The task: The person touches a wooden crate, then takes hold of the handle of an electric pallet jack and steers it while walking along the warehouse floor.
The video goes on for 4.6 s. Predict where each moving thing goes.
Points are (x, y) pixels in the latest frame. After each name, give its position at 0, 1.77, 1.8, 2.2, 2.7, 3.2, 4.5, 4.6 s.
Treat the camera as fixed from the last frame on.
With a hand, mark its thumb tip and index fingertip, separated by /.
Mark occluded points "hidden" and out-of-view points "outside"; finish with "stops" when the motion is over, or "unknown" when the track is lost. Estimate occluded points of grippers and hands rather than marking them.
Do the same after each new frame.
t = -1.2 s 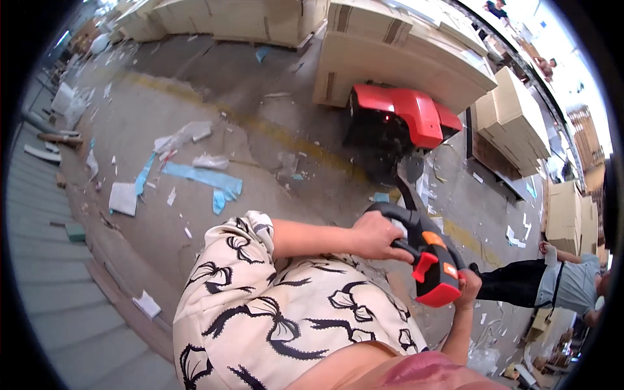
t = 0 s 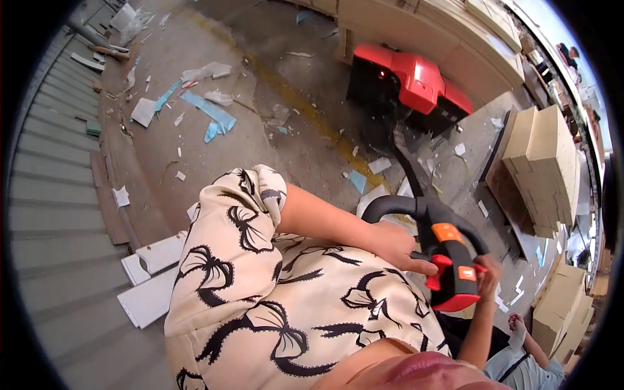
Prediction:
red and black electric pallet jack: (402, 97) (427, 126) (427, 123) (415, 103) (365, 41) (326, 14) stops
left hand: (430, 274)/(390, 258) (437, 235)/(409, 213) (435, 234)/(406, 212) (427, 238)/(403, 216) (382, 159)/(359, 147) (302, 74)/(302, 74) (296, 96)/(311, 86) (290, 102)/(308, 92)
right hand: (478, 272)/(477, 264) (464, 228)/(468, 215) (463, 226)/(467, 215) (457, 233)/(459, 222) (437, 188)/(440, 182) (383, 148)/(394, 143) (358, 133)/(364, 128) (353, 138)/(358, 132)

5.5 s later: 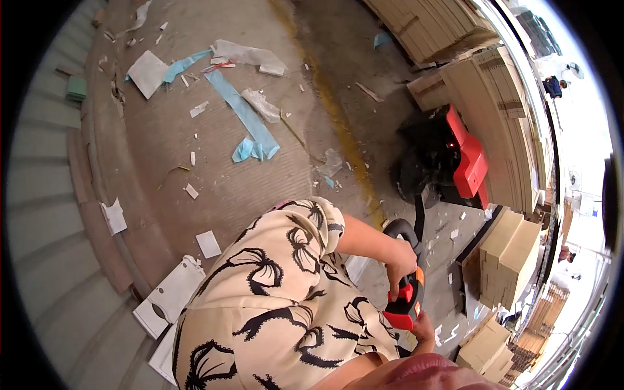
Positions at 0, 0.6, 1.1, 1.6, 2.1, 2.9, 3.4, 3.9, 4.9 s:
red and black electric pallet jack: (447, 164) (439, 182) (424, 153) (413, 162) (433, 189) (439, 198) (439, 200) (442, 180) (478, 146)
left hand: (391, 299)/(394, 272) (371, 297)/(379, 272) (341, 282)/(354, 259) (336, 283)/(341, 246) (381, 320)/(358, 281) (433, 365)/(400, 360) (440, 358)/(422, 347) (403, 319)/(385, 295) (432, 261)/(416, 233)
right hand: (404, 315)/(409, 312) (386, 316)/(393, 308) (359, 314)/(368, 304) (356, 321)/(365, 308) (387, 336)/(399, 331) (437, 353)/(446, 351) (454, 337)/(463, 332) (420, 322)/(432, 313) (437, 279)/(443, 269)

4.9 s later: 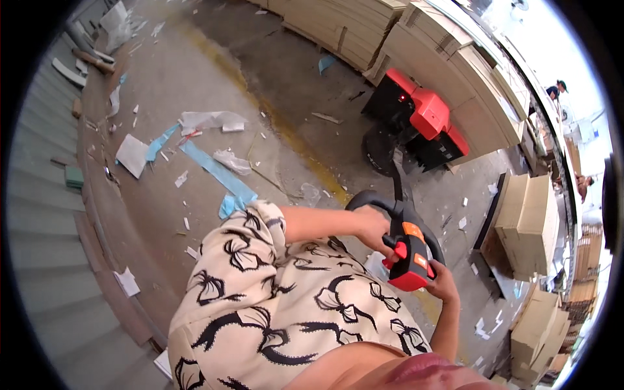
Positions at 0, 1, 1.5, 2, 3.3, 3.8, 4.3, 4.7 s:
red and black electric pallet jack: (412, 125) (389, 104) (392, 103) (415, 122) (408, 150) (369, 139) (334, 147) (310, 137)
left hand: (392, 263)/(373, 239) (453, 229)/(463, 228) (436, 213)/(441, 208) (440, 208)/(409, 186) (389, 290)/(375, 260) (363, 330)/(351, 291) (325, 341)/(313, 296) (333, 330)/(339, 297)
right hand: (420, 279)/(426, 267) (518, 303)/(514, 309) (511, 275)/(514, 269) (474, 237)/(470, 228) (423, 294)/(429, 285) (417, 328)/(420, 321) (394, 355)/(401, 334) (351, 330)/(369, 313)

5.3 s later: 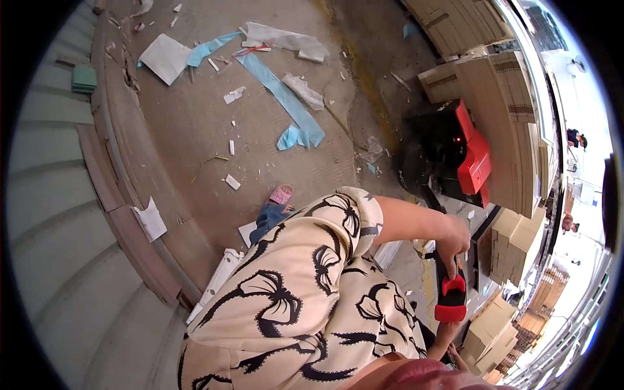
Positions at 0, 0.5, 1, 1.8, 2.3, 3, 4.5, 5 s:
red and black electric pallet jack: (451, 159) (452, 151) (465, 156) (461, 164) (467, 174) (476, 177) (495, 194) (504, 190)
left hand: (450, 279)/(444, 252) (462, 296)/(448, 267) (419, 245)/(408, 210) (431, 286)/(412, 258) (440, 286)/(422, 257) (460, 275)/(440, 251) (472, 246)/(456, 223) (475, 246)/(462, 218)
right hand: (436, 301)/(440, 291) (433, 296)/(437, 288) (411, 286)/(415, 276) (422, 298)/(428, 288) (431, 293)/(439, 284) (446, 284)/(449, 276) (467, 262)/(467, 256) (471, 257)/(469, 254)

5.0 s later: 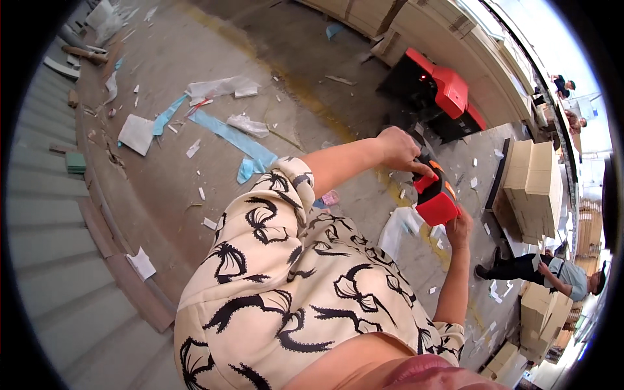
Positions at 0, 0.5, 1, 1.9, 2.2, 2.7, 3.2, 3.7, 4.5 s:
red and black electric pallet jack: (436, 99) (443, 96) (450, 103) (455, 112) (462, 112) (472, 110) (475, 96) (480, 105) (485, 116)
left hand: (429, 180)/(403, 160) (430, 172)/(401, 158) (423, 175)/(399, 157) (423, 168)/(401, 156) (408, 177)/(391, 153) (403, 178)/(392, 150) (401, 182)/(388, 158) (397, 184)/(392, 163) (382, 181)/(381, 165)
right hand: (450, 207)/(449, 206) (451, 201)/(449, 204) (445, 203)/(447, 209) (446, 197)/(443, 199) (433, 207)/(440, 194) (450, 177)/(439, 172) (444, 178)/(434, 174) (441, 174)/(430, 170) (433, 179)/(422, 182)

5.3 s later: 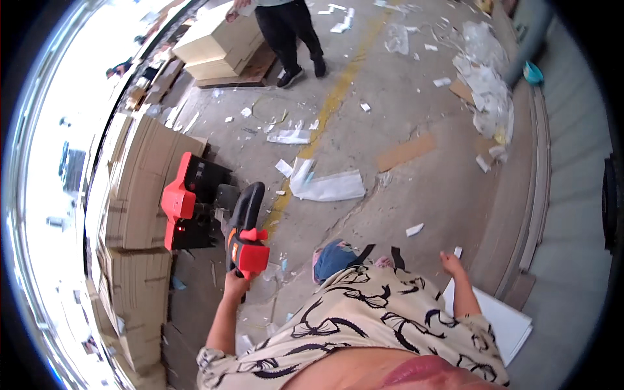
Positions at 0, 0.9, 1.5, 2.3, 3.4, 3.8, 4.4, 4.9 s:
red and black electric pallet jack: (197, 205) (317, 108) (378, 55) outside outside outside outside outside
left hand: (257, 272)/(250, 275) (407, 129)/(403, 141) (430, 85)/(432, 92) (421, 5)/(425, 10) outside outside outside outside
right hand: (439, 252)/(443, 263) (496, 176)/(499, 187) (495, 92)/(500, 100) (482, 51)/(487, 55) outside outside outside outside

